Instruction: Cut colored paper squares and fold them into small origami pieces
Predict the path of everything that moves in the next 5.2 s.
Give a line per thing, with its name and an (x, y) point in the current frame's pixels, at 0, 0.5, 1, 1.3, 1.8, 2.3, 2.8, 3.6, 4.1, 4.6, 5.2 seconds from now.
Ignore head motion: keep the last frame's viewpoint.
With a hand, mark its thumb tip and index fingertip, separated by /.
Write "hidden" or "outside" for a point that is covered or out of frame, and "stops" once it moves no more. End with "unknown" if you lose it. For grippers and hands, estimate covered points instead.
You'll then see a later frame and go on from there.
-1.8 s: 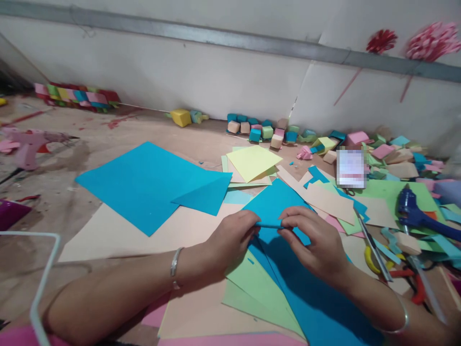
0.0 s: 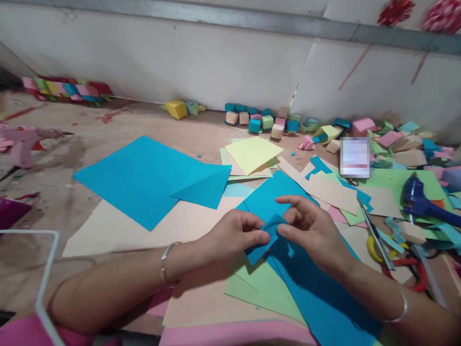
small folded blue paper: (264, 242) (270, 225) (269, 215) (270, 217) (269, 225) (266, 222) (268, 222) (272, 222) (267, 222) (268, 223) (265, 234)
left hand: (274, 240)/(255, 245) (271, 230)/(264, 219) (273, 238)/(269, 224) (260, 217)/(261, 220) (261, 222)/(264, 221) (257, 227)/(256, 233) (260, 228)/(257, 234) (266, 225)/(270, 224) (249, 235)/(246, 246) unknown
right hand: (279, 226)/(276, 203) (285, 213)/(283, 204) (283, 208)/(279, 208) (279, 217)/(277, 218) (280, 216)/(280, 225) (274, 215)/(270, 216) (281, 222)/(280, 228) (282, 223)/(280, 220) (287, 220)/(281, 222) (282, 222)/(278, 216) (286, 218)/(274, 224)

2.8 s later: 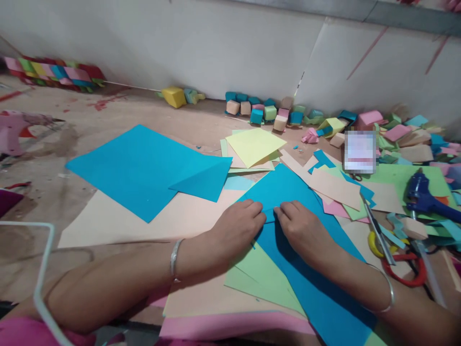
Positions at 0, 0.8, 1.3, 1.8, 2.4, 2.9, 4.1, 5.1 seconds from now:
small folded blue paper: (269, 215) (272, 216) (268, 215) (268, 217) (266, 228) (260, 228) (259, 216) (264, 206)
left hand: (260, 222)/(257, 227) (267, 218)/(270, 218) (249, 229)/(246, 239) unknown
right hand: (282, 216)/(280, 222) (282, 217)/(281, 213) (287, 214)/(282, 216) (283, 216)/(278, 210) (288, 212)/(276, 218) (273, 227)/(266, 216) (281, 228)/(272, 233) (282, 216)/(267, 211)

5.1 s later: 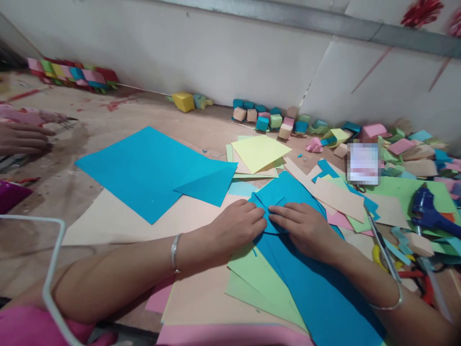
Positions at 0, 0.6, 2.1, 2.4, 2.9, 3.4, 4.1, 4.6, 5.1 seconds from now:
small folded blue paper: (268, 213) (268, 213) (269, 211) (267, 213) (266, 216) (271, 204) (265, 211) (276, 220) (277, 225)
left hand: (252, 234)/(262, 230) (257, 231)/(263, 229) (259, 213)/(261, 193) (260, 217)/(263, 195) (244, 222)/(255, 223) (265, 206)/(262, 201) (267, 213)/(273, 217) (272, 228)/(278, 228) (270, 232)/(272, 236)
right hand: (286, 224)/(271, 218) (281, 226)/(273, 215) (279, 214)/(280, 200) (279, 215)/(274, 196) (281, 224)/(272, 219) (291, 217)/(283, 210) (283, 232)/(274, 217) (299, 224)/(286, 218) (290, 223)/(290, 223)

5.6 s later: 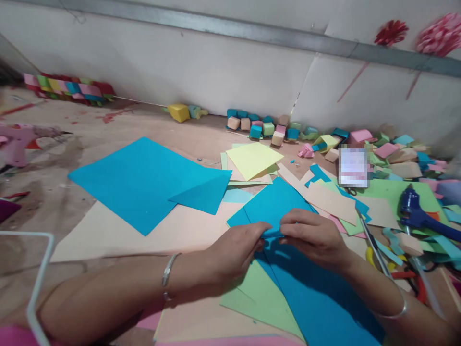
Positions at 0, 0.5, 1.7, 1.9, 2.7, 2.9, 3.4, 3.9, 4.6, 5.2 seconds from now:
left hand: (262, 242)/(270, 239) (269, 244)/(267, 255) (259, 220)/(263, 226) (259, 222)/(263, 225) (256, 226)/(262, 231) (256, 224)/(261, 228) (258, 229)/(263, 233) (261, 234)/(262, 232) (246, 234)/(244, 242) (265, 232)/(245, 234)
right hand: (283, 239)/(281, 242) (283, 237)/(285, 238) (286, 219)/(283, 224) (278, 225)/(280, 229) (278, 224)/(280, 232) (277, 222)/(279, 228) (275, 220)/(280, 225) (276, 219)/(279, 225) (281, 227)/(282, 234) (269, 228)/(281, 228)

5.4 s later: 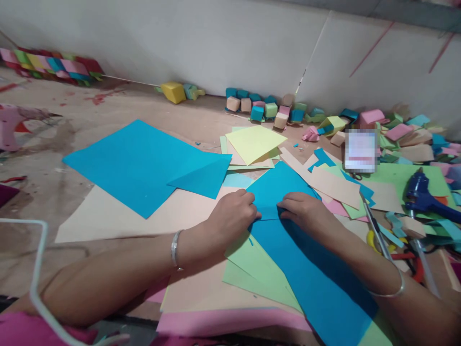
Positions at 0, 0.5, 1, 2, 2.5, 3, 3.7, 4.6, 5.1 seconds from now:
small folded blue paper: (269, 212) (271, 213) (268, 213) (265, 218) (260, 221) (259, 224) (268, 223) (272, 213) (271, 206)
left hand: (261, 215)/(244, 220) (262, 223)/(257, 222) (246, 216)/(249, 223) (256, 219)/(267, 197) (266, 211)/(259, 210) (262, 201)/(261, 215) (261, 215)/(256, 202) (257, 216)/(257, 221) (254, 230)/(246, 226)
right hand: (282, 213)/(280, 215) (286, 210)/(280, 214) (287, 211)/(280, 212) (283, 212)/(272, 191) (279, 213)/(273, 200) (283, 202)/(279, 203) (285, 196)/(283, 187) (291, 190)/(285, 178) (295, 195)/(286, 198)

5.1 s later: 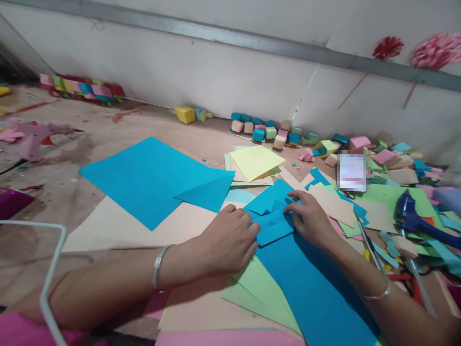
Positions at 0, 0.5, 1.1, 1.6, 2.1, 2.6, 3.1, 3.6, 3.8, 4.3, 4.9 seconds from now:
small folded blue paper: (272, 222) (271, 217) (269, 212) (270, 213) (273, 212) (272, 212) (255, 230) (260, 231) (268, 231) (273, 228) (270, 221)
left hand: (256, 245)/(248, 241) (252, 232)/(249, 237) (260, 221)/(245, 227) (254, 221)/(243, 218) (247, 223)/(258, 226) (256, 229)/(260, 226) (252, 206)/(257, 197) (250, 219)/(257, 221) (251, 224)/(257, 227) (260, 239)/(257, 233) (254, 228)/(255, 226)

